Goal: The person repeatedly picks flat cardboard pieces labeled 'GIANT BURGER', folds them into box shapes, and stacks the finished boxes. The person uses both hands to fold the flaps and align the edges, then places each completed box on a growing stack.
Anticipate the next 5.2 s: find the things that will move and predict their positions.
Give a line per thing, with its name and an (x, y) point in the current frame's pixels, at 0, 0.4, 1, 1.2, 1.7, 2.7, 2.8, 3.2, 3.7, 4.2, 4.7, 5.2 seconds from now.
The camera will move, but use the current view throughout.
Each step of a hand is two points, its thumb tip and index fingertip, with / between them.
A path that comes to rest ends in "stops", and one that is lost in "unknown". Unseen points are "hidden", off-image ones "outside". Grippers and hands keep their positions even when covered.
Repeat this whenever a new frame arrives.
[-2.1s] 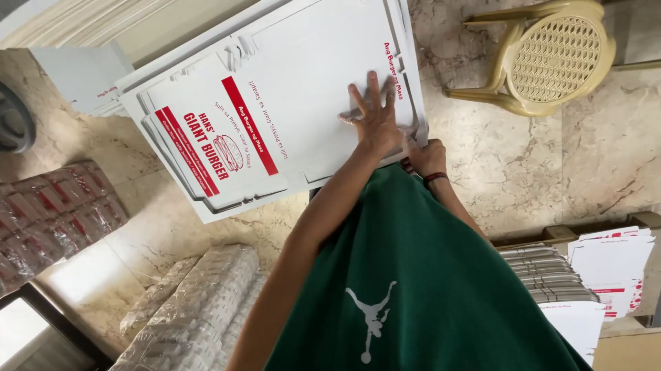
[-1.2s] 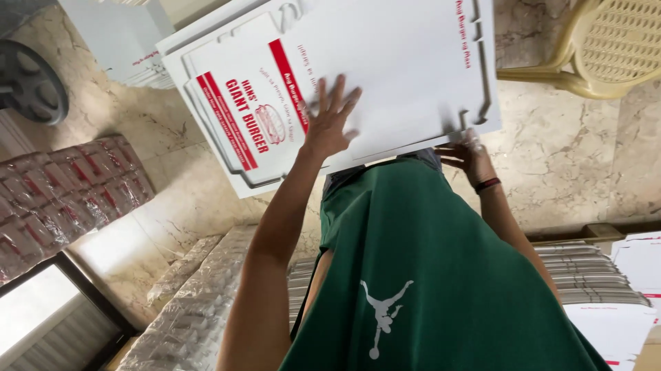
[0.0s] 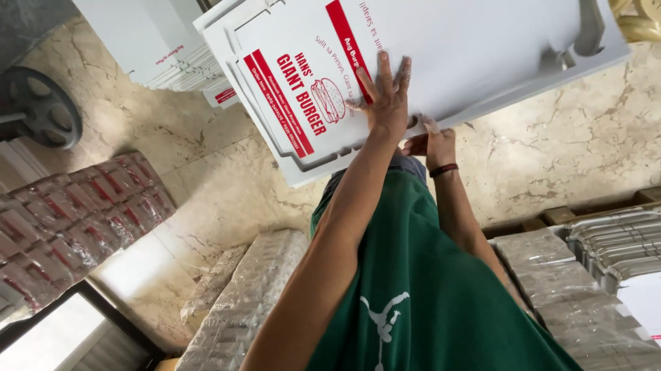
bunch of white cardboard trim frames: (408, 46) (401, 51) (396, 49) (389, 46) (379, 47) (387, 32) (387, 26) (379, 26) (373, 19) (374, 23) (372, 7) (375, 30)
bunch of flat GIANT BURGER box blanks: (408, 43) (408, 43) (408, 43) (394, 47) (385, 50) (383, 33) stops
left hand: (390, 114)/(406, 60) (386, 112)/(409, 55) (283, 144)/(257, 144) (284, 140)/(268, 137) (273, 131)/(230, 126) (241, 29)/(238, 10) (235, 29)/(236, 6) (217, 46)/(220, 15) (225, 50)/(222, 41) (211, 41)/(198, 33) (196, 39)/(190, 18) (235, 29)/(230, 21)
right hand: (421, 116)/(409, 139) (424, 123)/(415, 139) (592, 86)/(573, 113) (575, 45)/(580, 37) (568, 36)/(585, 18) outside outside outside outside outside outside outside

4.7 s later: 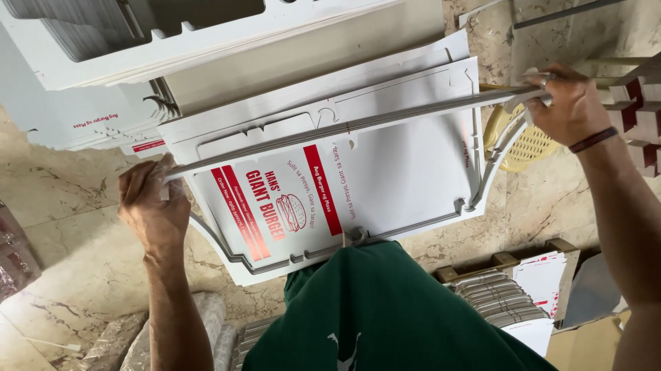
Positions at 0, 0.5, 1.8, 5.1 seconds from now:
bunch of white cardboard trim frames: (346, 177) (337, 170) (356, 169) outside
left hand: (166, 168)/(166, 154) (201, 145)/(195, 133) (200, 150)/(196, 140) outside
right hand: (531, 90)/(525, 79) (455, 75)/(458, 58) (459, 70)/(461, 56) outside

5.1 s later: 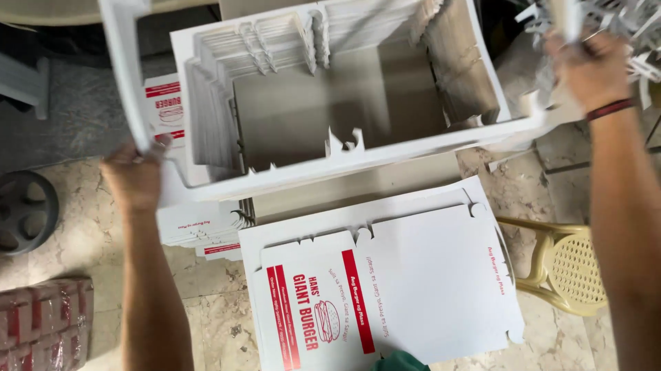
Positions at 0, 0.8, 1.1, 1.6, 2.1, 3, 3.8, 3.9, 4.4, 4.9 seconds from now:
bunch of white cardboard trim frames: (346, 72) (334, 82) (335, 109) stops
bunch of flat GIANT BURGER box blanks: (387, 289) (387, 289) (387, 289) (388, 292) (376, 287) (377, 290) (375, 290) (376, 297) stops
left hand: (171, 138)/(156, 138) (240, 203)/(241, 173) (245, 274)/(206, 262) (283, 320)/(260, 312) (275, 329)/(252, 317) (276, 335)/(255, 319) (329, 261)/(325, 231) (330, 262)/(325, 233) (333, 259)/(324, 238) (330, 264)/(328, 243)
right hand: (550, 38)/(553, 45) (467, 152)/(465, 134) (509, 236)/(521, 218) (481, 274)/(491, 261) (487, 251)/(482, 239) (489, 246)/(486, 241) (486, 256)/(495, 250) (497, 246)/(495, 244) (493, 246)/(495, 246) (488, 247)/(492, 250)

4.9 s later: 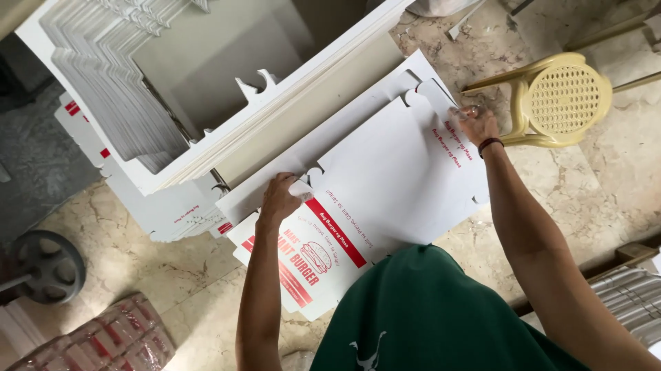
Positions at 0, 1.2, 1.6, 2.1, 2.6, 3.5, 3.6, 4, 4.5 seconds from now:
bunch of flat GIANT BURGER box blanks: (364, 206) (399, 223) (456, 295) (382, 277) (354, 305) (359, 284) (362, 287) (362, 278) (341, 261)
left hand: (305, 195)/(297, 178) (333, 265)/(327, 265) outside/(342, 361) (313, 315)/(311, 291) (218, 364)/(189, 344) (147, 347)/(168, 302) (157, 331)/(164, 297) (222, 306)/(216, 285) (184, 296)/(184, 298)
right hand: (453, 117)/(458, 118) (510, 148)/(521, 148) (569, 223)/(574, 206) (514, 233)/(523, 177) (571, 246)/(546, 194) (565, 207)/(538, 183) (567, 210)/(535, 184) (565, 195)/(534, 177) (567, 178)/(518, 152)

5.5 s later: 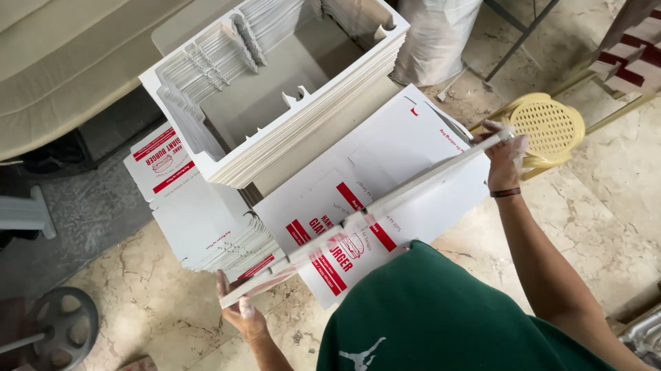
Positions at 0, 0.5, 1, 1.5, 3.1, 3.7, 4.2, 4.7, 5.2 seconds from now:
bunch of flat GIANT BURGER box blanks: (367, 216) (357, 214) (216, 309) (141, 303) (178, 186) (180, 196) stops
left hand: (242, 301)/(220, 275) (246, 291)/(249, 296) outside (35, 357)/(27, 361) outside/(152, 369) (170, 312)/(173, 298) (239, 249)/(247, 230) (306, 272)/(303, 266) (309, 269)/(279, 261)
right hand: (526, 139)/(487, 124) (505, 134)/(506, 125) (343, 227)/(348, 230) (232, 273)/(245, 285) (230, 226)/(240, 225) (248, 281)/(246, 275) unknown

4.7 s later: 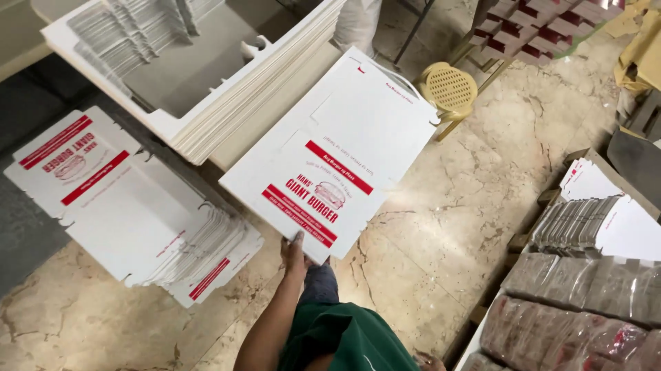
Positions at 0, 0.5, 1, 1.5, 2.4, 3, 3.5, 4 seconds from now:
single flat GIANT BURGER box blank: (349, 155) (349, 155) (349, 155) (349, 155) (357, 151) (351, 145) (319, 264) (130, 299)
left hand: (302, 232)/(294, 230) (306, 228)/(270, 230) (321, 230)/(306, 234) (338, 174)/(307, 177) (319, 144)/(301, 118) (313, 140)/(317, 135) (265, 311)/(303, 274) (9, 303)/(62, 275)
right hand: (411, 357)/(414, 351) (459, 273)/(453, 269) (444, 136)/(444, 130) (418, 118)/(422, 108) (428, 118)/(440, 111) (437, 150)/(456, 130) (452, 194)/(460, 155) (285, 260)/(271, 263)

